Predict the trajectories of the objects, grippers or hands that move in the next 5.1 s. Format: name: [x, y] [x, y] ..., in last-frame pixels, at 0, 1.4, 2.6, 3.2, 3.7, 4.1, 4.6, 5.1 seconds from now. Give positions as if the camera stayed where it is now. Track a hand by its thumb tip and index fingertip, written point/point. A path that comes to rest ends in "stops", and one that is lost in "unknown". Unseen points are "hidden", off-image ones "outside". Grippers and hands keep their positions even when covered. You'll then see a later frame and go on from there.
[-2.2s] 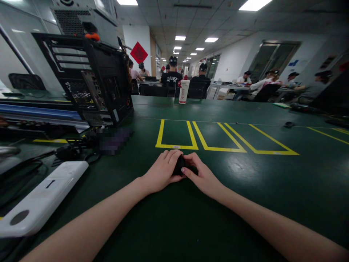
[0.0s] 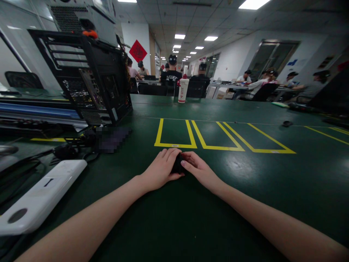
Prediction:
right hand: [187, 162]/[185, 157] [187, 167]/[186, 158] [187, 168]/[186, 160] [187, 170]/[187, 160] [188, 172]/[188, 159] [188, 165]/[186, 157] [190, 162]/[187, 153] [192, 160]/[189, 153]

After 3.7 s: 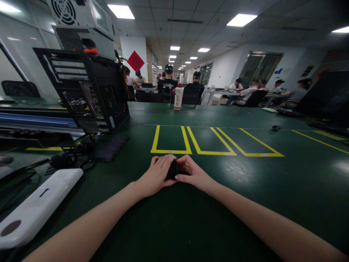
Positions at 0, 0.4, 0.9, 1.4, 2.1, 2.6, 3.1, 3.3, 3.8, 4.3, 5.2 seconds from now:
small black cylindrical device: [172, 170] [173, 169] [174, 165] [174, 163] [174, 164] [173, 166] [175, 163] stops
left hand: [180, 180]/[183, 160] [181, 179]/[184, 158] [182, 177]/[184, 155] [182, 175]/[185, 154] [181, 177]/[184, 155] [181, 178]/[184, 156] [183, 174]/[186, 153] stops
right hand: [181, 177]/[182, 165] [182, 170]/[180, 163] [183, 167]/[181, 159] [185, 166]/[182, 158] [184, 166]/[182, 158] [184, 165]/[182, 160] [185, 168]/[184, 159] [186, 167]/[185, 159] [186, 168]/[183, 158] [185, 167]/[183, 158] [187, 164]/[185, 158]

